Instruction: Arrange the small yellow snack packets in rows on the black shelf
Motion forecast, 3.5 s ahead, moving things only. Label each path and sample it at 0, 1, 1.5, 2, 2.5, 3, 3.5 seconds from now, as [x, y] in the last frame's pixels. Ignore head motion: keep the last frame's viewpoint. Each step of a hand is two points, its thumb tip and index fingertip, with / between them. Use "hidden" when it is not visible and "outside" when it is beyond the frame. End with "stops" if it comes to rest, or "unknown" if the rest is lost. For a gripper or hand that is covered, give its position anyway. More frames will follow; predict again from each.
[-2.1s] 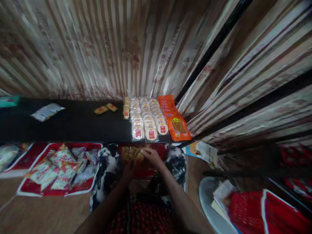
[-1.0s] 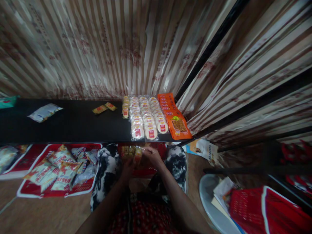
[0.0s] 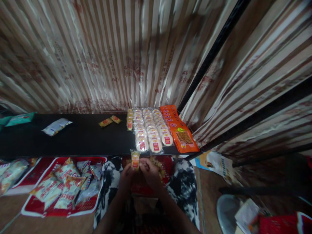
small yellow snack packet: [135, 160] [128, 140] [128, 135] [128, 131] [129, 129] stops
left hand: [135, 167]/[135, 163] [126, 147]/[126, 144] [126, 141]/[126, 138] [127, 136]/[127, 134] [128, 135]/[128, 131] stops
right hand: [141, 164]/[139, 162] [129, 153]/[127, 144] [126, 144]/[125, 138] [126, 139]/[124, 134] [127, 137]/[126, 131] stops

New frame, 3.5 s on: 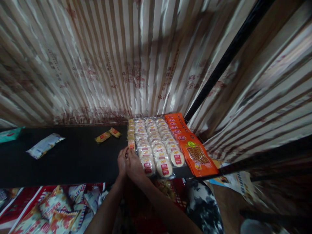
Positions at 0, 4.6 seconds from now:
left hand: [128, 154]/[129, 147] [143, 208]/[141, 197]
right hand: [128, 159]/[127, 149] [151, 208]/[144, 201]

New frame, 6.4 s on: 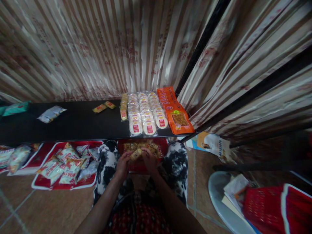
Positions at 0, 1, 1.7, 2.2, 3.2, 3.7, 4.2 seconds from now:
left hand: [132, 158]/[132, 152] [134, 158]/[136, 155] [136, 160]/[137, 154] [134, 157]/[135, 154] [138, 160]/[138, 158] [134, 158]/[134, 156] [134, 159]/[135, 157]
right hand: [143, 152]/[140, 150] [143, 148]/[141, 149] [143, 148]/[142, 150] [142, 147]/[141, 150] [142, 145]/[140, 147] [140, 147]/[140, 147] [142, 143]/[142, 147]

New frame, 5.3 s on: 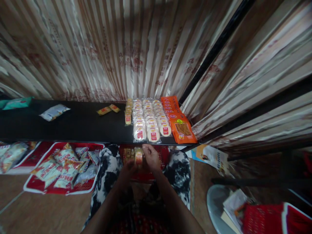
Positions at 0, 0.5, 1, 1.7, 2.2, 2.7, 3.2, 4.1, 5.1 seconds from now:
small yellow snack packet: [138, 156] [129, 147] [129, 140] [125, 129] [127, 126] [127, 123] stops
left hand: [138, 166]/[138, 162] [130, 154]/[127, 151] [128, 147]/[125, 145] [125, 136]/[124, 134] [125, 132]/[125, 130] [125, 129]/[126, 127] [126, 129]/[126, 126] stops
right hand: [144, 147]/[143, 147] [136, 153]/[132, 151] [131, 149]/[128, 146] [126, 139]/[124, 133] [125, 133]/[122, 131] [125, 131]/[123, 126] [126, 130]/[124, 126] [127, 130]/[127, 124] [126, 134]/[124, 128]

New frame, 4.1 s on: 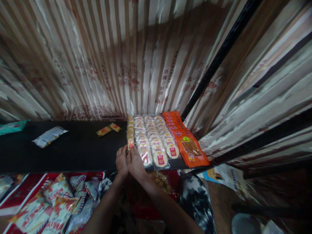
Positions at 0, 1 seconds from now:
right hand: [129, 155]/[128, 146] [129, 159]/[125, 152]

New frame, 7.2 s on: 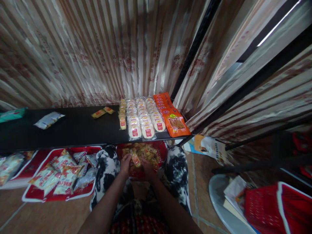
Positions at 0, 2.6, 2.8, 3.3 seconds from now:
left hand: [132, 154]/[132, 155] [141, 162]/[141, 161] stops

